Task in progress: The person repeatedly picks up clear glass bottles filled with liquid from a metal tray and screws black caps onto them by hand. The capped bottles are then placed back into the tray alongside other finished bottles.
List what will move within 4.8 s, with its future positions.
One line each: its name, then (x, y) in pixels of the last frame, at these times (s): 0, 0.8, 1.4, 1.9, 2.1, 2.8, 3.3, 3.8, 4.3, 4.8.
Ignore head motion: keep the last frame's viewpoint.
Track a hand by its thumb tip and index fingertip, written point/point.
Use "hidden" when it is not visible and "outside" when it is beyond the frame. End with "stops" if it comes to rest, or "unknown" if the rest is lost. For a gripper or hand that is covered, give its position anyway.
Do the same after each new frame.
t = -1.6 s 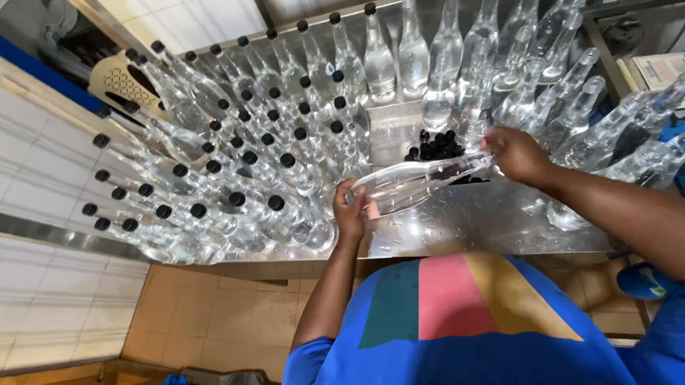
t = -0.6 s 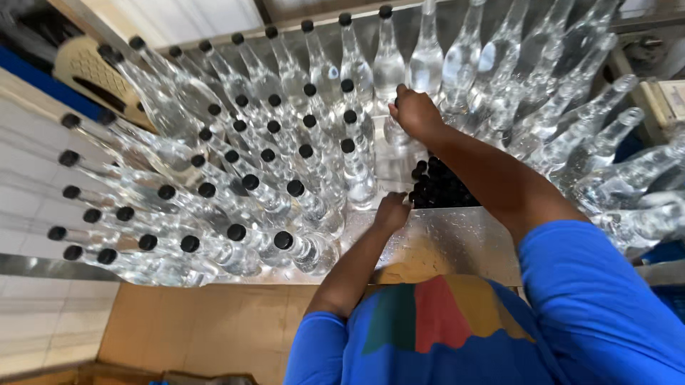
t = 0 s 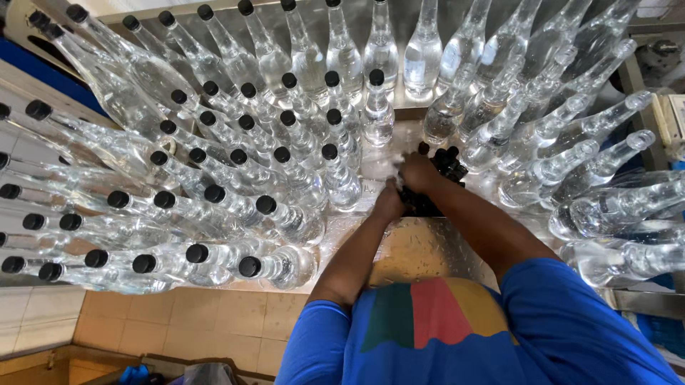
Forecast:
clear glass bottle: (444, 112) (449, 111) (399, 172) (400, 187) (403, 199) (404, 206) (397, 177) (384, 149) stops
left hand: (424, 208)/(399, 177) (441, 214)/(412, 175) (351, 185)/(382, 179) (341, 208)/(360, 206) (355, 221)/(351, 206) (404, 278)/(390, 272) (423, 214)/(405, 206) (403, 171)/(404, 159) (416, 200)/(408, 210) (427, 216)/(426, 199)
right hand: (384, 174)/(398, 169) (451, 69)/(452, 56) (474, 138)/(461, 121) (507, 166)/(511, 149) (501, 159)/(520, 152) (504, 114)/(506, 153) (381, 170)/(390, 148) (389, 188)/(392, 182) (414, 178)/(400, 173) outside

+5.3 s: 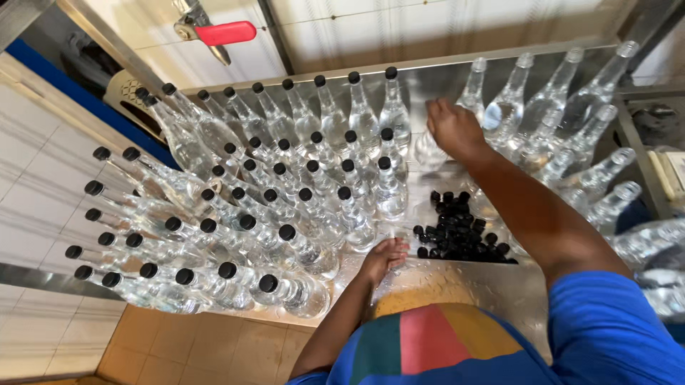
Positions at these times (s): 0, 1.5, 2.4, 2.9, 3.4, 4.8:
clear glass bottle: (432, 144) (418, 262) (414, 240) (408, 233) (394, 223) (394, 223)
clear glass bottle: hidden (508, 190) (508, 190) (508, 190) (508, 190) (497, 210)
left hand: (400, 236)/(408, 233) (361, 252)/(371, 254) (353, 239)/(370, 242) (406, 269)/(389, 251) (407, 265)/(403, 256) (419, 233)/(428, 233)
right hand: (425, 116)/(428, 105) (484, 246)/(492, 234) (507, 194)/(517, 212) (438, 173)/(436, 177) (410, 165)/(388, 177) (499, 180)/(505, 182)

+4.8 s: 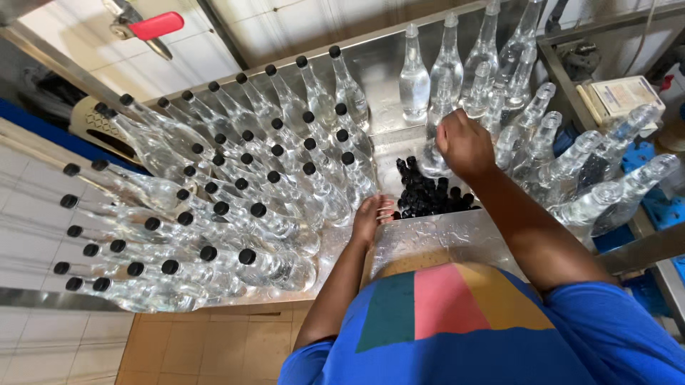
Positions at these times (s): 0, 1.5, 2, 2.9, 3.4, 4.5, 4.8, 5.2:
clear glass bottle: (437, 153) (375, 241) (358, 236) (318, 231) stops
clear glass bottle: hidden hidden hidden (570, 227) (570, 227) (565, 227) (492, 241) (408, 220)
left hand: (381, 191)/(390, 192) (379, 284)/(345, 257) (367, 276)/(368, 283) (383, 240)/(379, 231) (371, 248)/(359, 250) (396, 249)/(391, 233) (390, 233)/(396, 235) (363, 221)/(352, 202)
right hand: (437, 127)/(442, 129) (428, 181)/(431, 197) (377, 164)/(384, 148) (382, 220)/(389, 217) (453, 171)/(461, 157) (582, 185)/(601, 172) (501, 216)/(498, 196) (474, 186)/(462, 188)

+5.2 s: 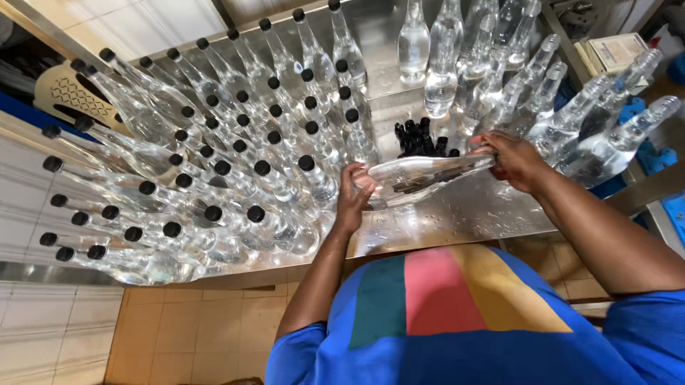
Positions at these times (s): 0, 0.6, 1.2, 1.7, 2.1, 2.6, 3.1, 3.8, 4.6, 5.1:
clear glass bottle: (415, 179) (404, 181) (388, 188) (368, 185) stops
clear glass bottle: (440, 86) (440, 86) (440, 86) (440, 86) (440, 86) (445, 86) (425, 71) (298, 142) (314, 209) (328, 250)
left hand: (374, 177)/(361, 160) (359, 194)/(349, 187) (371, 226)/(387, 224) (370, 218)/(327, 209) (364, 218)/(324, 215) (348, 210)/(331, 207) (298, 172)/(292, 168) (242, 196)/(256, 184) (289, 252)/(257, 235) (351, 270)/(307, 264)
right hand: (487, 136)/(473, 141) (479, 121)/(490, 143) (436, 117)/(439, 119) (352, 160)/(353, 159) (385, 184)/(378, 180) (443, 47)/(446, 35) (429, 29)/(430, 20) (378, 43)/(373, 29) (395, 110)/(410, 142) (319, 228)/(324, 217)

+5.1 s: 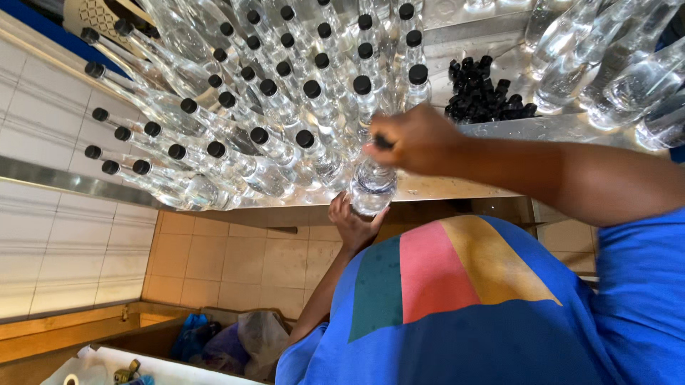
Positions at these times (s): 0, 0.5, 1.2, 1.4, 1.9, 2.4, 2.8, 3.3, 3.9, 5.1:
clear glass bottle: (374, 184) (380, 161) stops
clear glass bottle: hidden (568, 82) (568, 82) (557, 89) (553, 85) (483, 80) (447, 64) (428, 82) (465, 148) (414, 163)
left hand: (391, 209)/(349, 197) (402, 202)/(353, 190) (445, 198)/(442, 197) (435, 177)/(429, 173) (467, 161)/(464, 157) (478, 78)/(450, 61) (408, 77)/(390, 74) (383, 82)/(372, 79) (442, 195)/(453, 214) (417, 154)/(417, 152)
right hand: (371, 155)/(377, 145) (426, 103)/(432, 109) (524, 47)/(525, 54) (600, 4)/outside (586, 28)/(593, 15) outside outside (620, 21)/(591, 1) (566, 25)/(540, 63) (501, 130)/(505, 102)

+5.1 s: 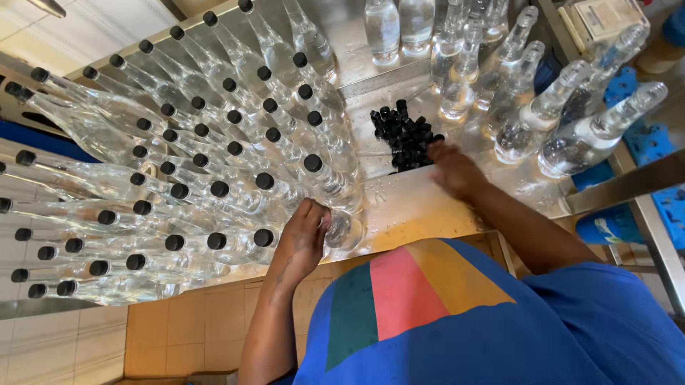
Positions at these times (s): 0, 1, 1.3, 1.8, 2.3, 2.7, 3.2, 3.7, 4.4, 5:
clear glass bottle: (382, 29) (382, 29) (382, 29) (377, 33) (378, 29) (292, 3) (254, 120) (274, 132) (367, 106) (346, 43)
pile of black bottle caps: (407, 137) (456, 123) (437, 133) stops
left hand: (331, 228)/(330, 227) (349, 149)/(329, 127) (351, 155)/(331, 136) (339, 171)/(324, 155) (314, 168)/(298, 154) (173, 142)/(205, 123) (181, 173)/(205, 156) (208, 174)/(211, 165) (359, 182)/(373, 176) (356, 166)/(313, 130)
right hand: (415, 179)/(414, 150) (382, 136)/(379, 124) (400, 116)/(402, 122) outside outside outside (331, 16)/outside (337, 27)/(348, 54) outside/(407, 21) outside

